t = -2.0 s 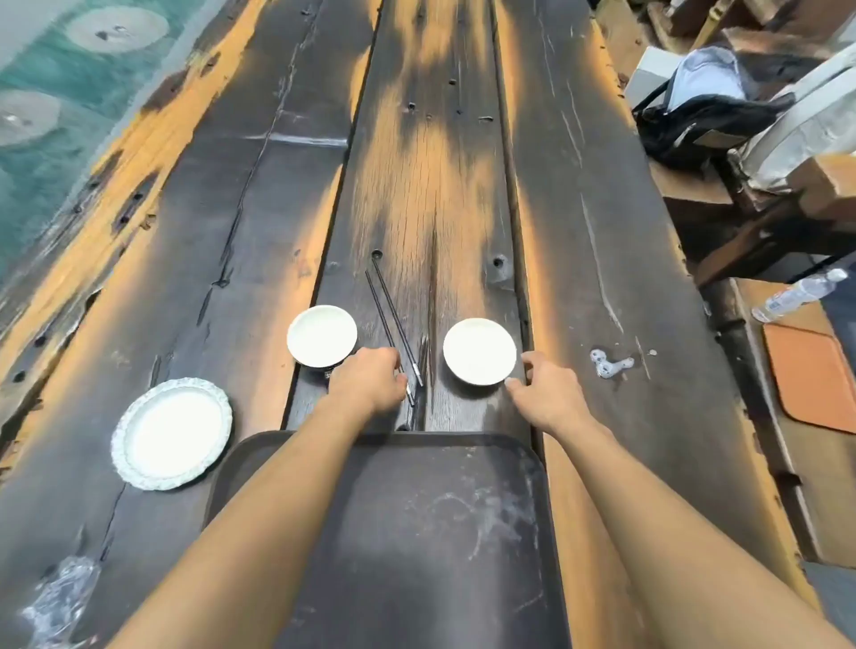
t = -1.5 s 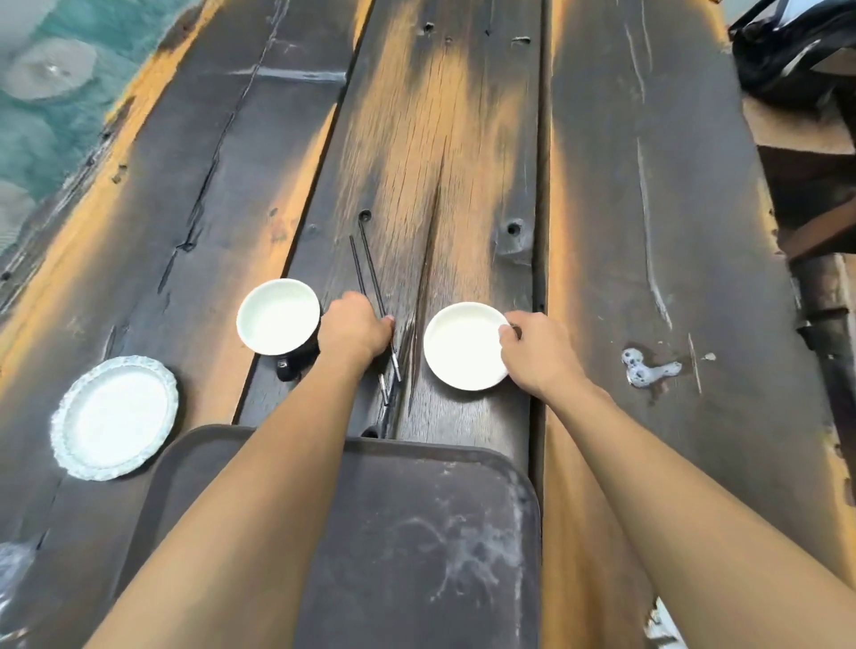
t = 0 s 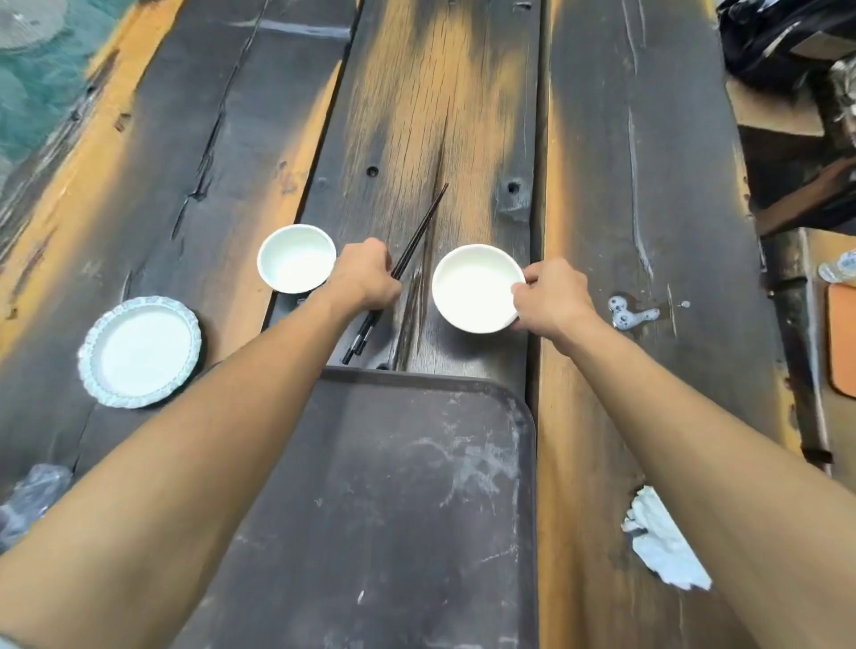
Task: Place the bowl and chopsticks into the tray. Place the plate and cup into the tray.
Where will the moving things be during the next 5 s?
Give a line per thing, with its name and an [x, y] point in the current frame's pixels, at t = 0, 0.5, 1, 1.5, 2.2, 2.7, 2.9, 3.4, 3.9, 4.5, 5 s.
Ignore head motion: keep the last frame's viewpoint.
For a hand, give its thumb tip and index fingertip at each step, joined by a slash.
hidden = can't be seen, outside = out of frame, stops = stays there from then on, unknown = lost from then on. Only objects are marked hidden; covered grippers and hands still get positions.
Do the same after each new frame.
white bowl: [477, 289] [468, 414] [474, 448] [480, 442] [480, 445] [488, 443] stops
pair of black chopsticks: [397, 273] [378, 429] [361, 414] [357, 408] [358, 399] [361, 398] [355, 399] [332, 412] stops
white plate with patterned rim: [139, 351] [139, 351] [139, 351] [139, 351] [139, 351] [139, 351] [139, 351] [139, 351] [155, 351] [159, 351] [142, 353]
left hand: [384, 284]/[383, 288] [372, 466]/[369, 462] [333, 417]/[349, 401] [335, 403]/[348, 388] [337, 398]/[356, 385] [338, 393]/[357, 382] [349, 396]/[356, 377] [151, 375]/[151, 349] [106, 393]/[96, 376] [114, 385]/[112, 389] [89, 385]/[88, 386]
right hand: [525, 293]/[513, 293] [517, 416]/[509, 408] [519, 453]/[508, 443] [525, 447]/[514, 436] [523, 442]/[515, 436] [531, 439]/[519, 436] [530, 421]/[529, 431] [379, 330]/[389, 322] [284, 295]/[298, 305] [299, 301]/[286, 310] [294, 307]/[280, 320]

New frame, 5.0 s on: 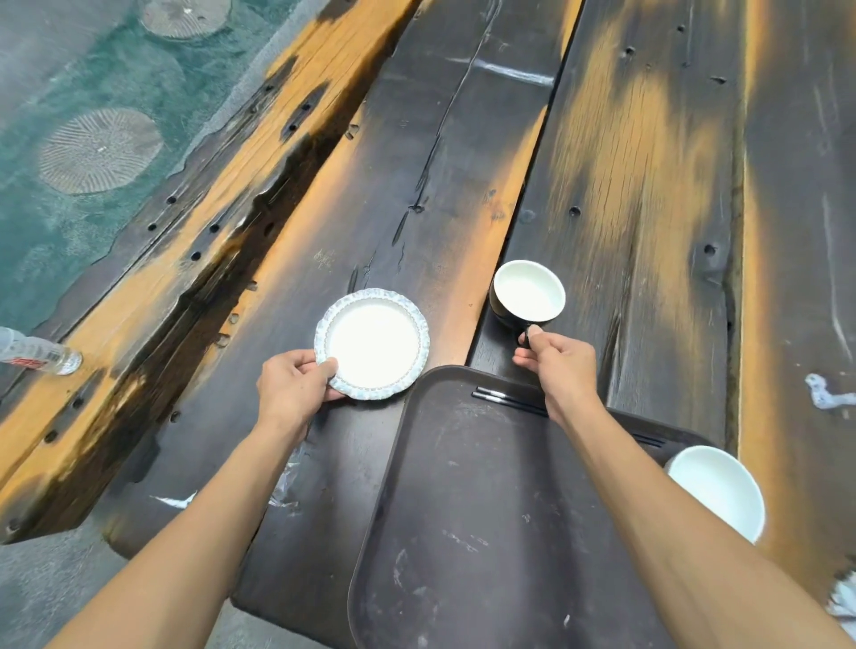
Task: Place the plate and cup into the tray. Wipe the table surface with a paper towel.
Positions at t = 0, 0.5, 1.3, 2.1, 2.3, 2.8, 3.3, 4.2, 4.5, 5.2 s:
white plate with patterned rim: [372, 344] [441, 431] [473, 454] stops
black cup with white inside: [527, 293] [555, 350] [487, 450] [475, 448] stops
crumpled white tissue wad: [844, 599] [844, 599] [844, 599] [844, 599] [844, 599] [844, 599] [844, 599] [849, 593] [784, 610] [664, 584]
left hand: [331, 364]/[330, 366] [388, 437]/[393, 438] [425, 473]/[423, 459] [417, 474]/[415, 451] [418, 469]/[416, 449] [421, 483]/[423, 457] [652, 620]/[636, 570] [647, 595]/[637, 535] [651, 596]/[644, 537] [593, 584]/[593, 532]
right hand: [534, 330]/[521, 340] [556, 403]/[539, 416] [491, 507]/[478, 526] [461, 506]/[457, 504] [468, 503]/[460, 512] [553, 537]/[545, 531] outside/[838, 624] [847, 594]/[853, 607] [789, 613]/[792, 590] [649, 593]/[652, 567]

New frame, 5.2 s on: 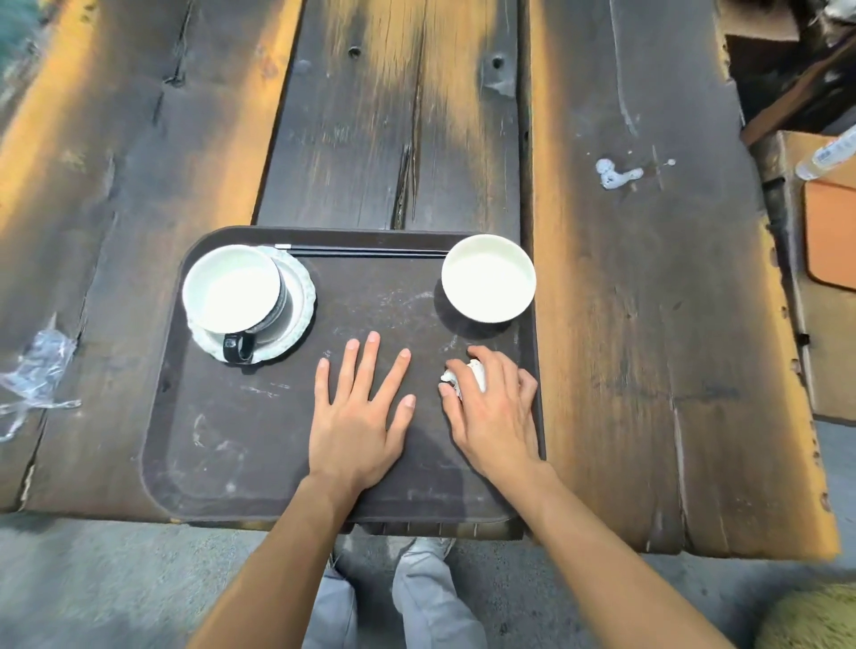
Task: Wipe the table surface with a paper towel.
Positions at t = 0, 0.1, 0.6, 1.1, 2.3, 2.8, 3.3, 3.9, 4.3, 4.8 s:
crumpled white tissue wad: [467, 376] [467, 376] [474, 396] stops
clear plastic wrapper: [40, 371] [40, 371] [40, 371] [40, 371] [34, 405] [223, 391] [220, 402] [222, 411] stops
left hand: [402, 396]/[397, 351] [403, 396]/[398, 351] [348, 411]/[351, 384] [27, 441]/[45, 429] [34, 443]/outside [170, 458]/[149, 388] [162, 453]/[137, 384] [165, 412]/[180, 404] [401, 408]/[401, 370] [421, 350]/[416, 322]
right hand: [451, 386]/[458, 366] [453, 386]/[458, 367] [444, 411]/[455, 351] [145, 410]/[149, 377] [23, 405]/[30, 396] [187, 424]/[185, 403] [189, 453]/[184, 417] [412, 427]/[422, 404] [494, 447]/[536, 396] [531, 413]/[548, 416]

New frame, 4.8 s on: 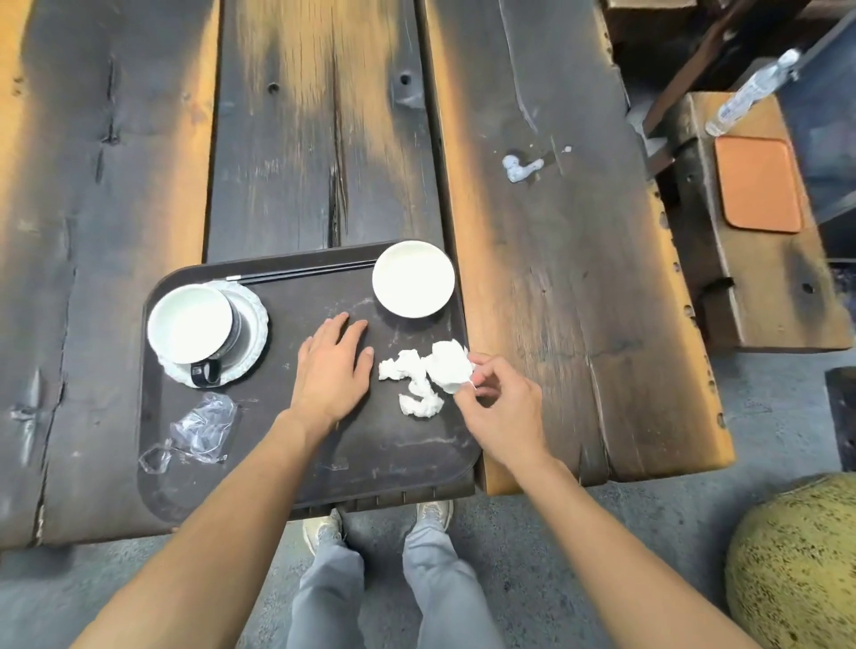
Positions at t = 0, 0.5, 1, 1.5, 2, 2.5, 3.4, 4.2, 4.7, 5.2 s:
white paper towel piece: [449, 365] [483, 277] [551, 178] [590, 152] [533, 176] [504, 188] [484, 199] [530, 190] [501, 196] [493, 205]
left hand: [366, 349]/[360, 325] [360, 240]/[360, 229] [462, 185]/[451, 161] [485, 166]/[472, 134] [485, 168]/[471, 137] [478, 163]/[471, 133] [468, 166]/[469, 135] stops
right hand: [458, 387]/[470, 387] [496, 273]/[494, 250] [567, 168]/[558, 142] [604, 147]/[602, 129] [546, 188]/[542, 159] [534, 195]/[516, 171] [523, 206]/[500, 187] [557, 206]/[535, 184] [536, 199]/[514, 184] [524, 205]/[505, 193]

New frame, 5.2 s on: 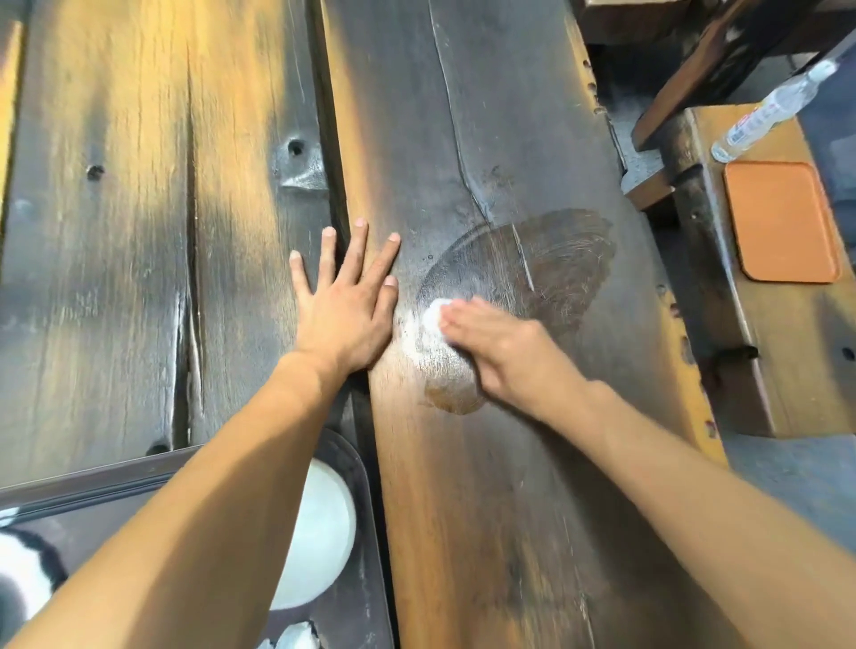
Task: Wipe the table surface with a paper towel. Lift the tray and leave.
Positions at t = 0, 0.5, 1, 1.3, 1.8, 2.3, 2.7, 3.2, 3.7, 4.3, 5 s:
white bowl: [313, 535] [313, 535] [313, 535] [313, 535] [313, 535] [313, 535] [313, 535] [313, 535] [266, 541] outside outside
pair of black chopsticks: [80, 498] [80, 498] [80, 498] [80, 498] [80, 498] [80, 498] [80, 498] [80, 498] [87, 527] outside outside
white plate with patterned rim: [20, 575] [20, 575] [20, 575] [20, 575] [20, 575] [20, 575] [20, 575] [20, 575] [0, 587] outside outside
dark brown tray: [174, 562] [174, 562] [174, 562] [174, 562] [174, 562] [174, 562] [174, 562] [237, 560] [224, 577] outside outside
crumpled white tissue wad: [294, 637] [294, 637] [294, 637] [294, 637] [294, 637] [294, 637] [294, 637] [294, 637] outside outside outside
white paper towel piece: [437, 321] [533, 326] [372, 630] [341, 645] outside outside outside outside outside outside outside
left hand: [388, 280]/[393, 235] [238, 377]/[246, 337] outside/[201, 585] outside/[186, 631] outside/[199, 628] outside outside outside outside outside unknown
right hand: [476, 341]/[447, 323] [573, 359]/[541, 321] outside outside outside [381, 610]/[388, 574] [373, 590]/[378, 571] [376, 571]/[382, 564] [350, 598]/[355, 593] outside outside

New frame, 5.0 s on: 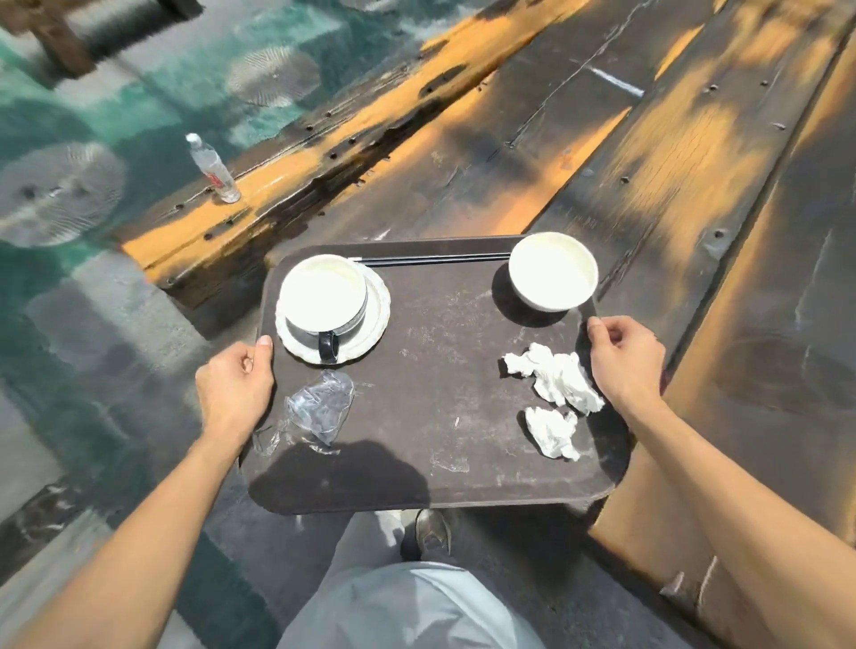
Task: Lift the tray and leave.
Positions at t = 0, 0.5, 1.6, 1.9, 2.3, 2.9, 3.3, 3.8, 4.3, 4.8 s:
white bowl: [552, 272] [343, 300] outside outside outside outside outside outside outside outside
pair of black chopsticks: [431, 258] [225, 336] outside outside outside outside outside outside outside outside
white plate with patterned rim: [334, 313] [142, 448] outside outside outside outside outside outside outside outside
black cup with white inside: [324, 296] [106, 439] outside outside outside outside outside outside outside outside
dark brown tray: [433, 375] [278, 466] outside outside outside outside outside outside outside outside
crumpled white tissue wad: [548, 400] [410, 418] outside outside outside outside outside outside outside outside
white paper towel piece: [571, 383] [425, 386] outside outside outside outside outside outside outside outside
clear plastic wrapper: [318, 408] [167, 577] outside outside outside outside outside outside outside outside
left hand: [259, 340]/[253, 382] [42, 538]/[59, 593] outside outside outside outside outside outside outside outside
right hand: [598, 315]/[591, 328] [420, 307]/[422, 324] [31, 234]/[50, 248] outside/[9, 182] outside outside outside outside outside outside

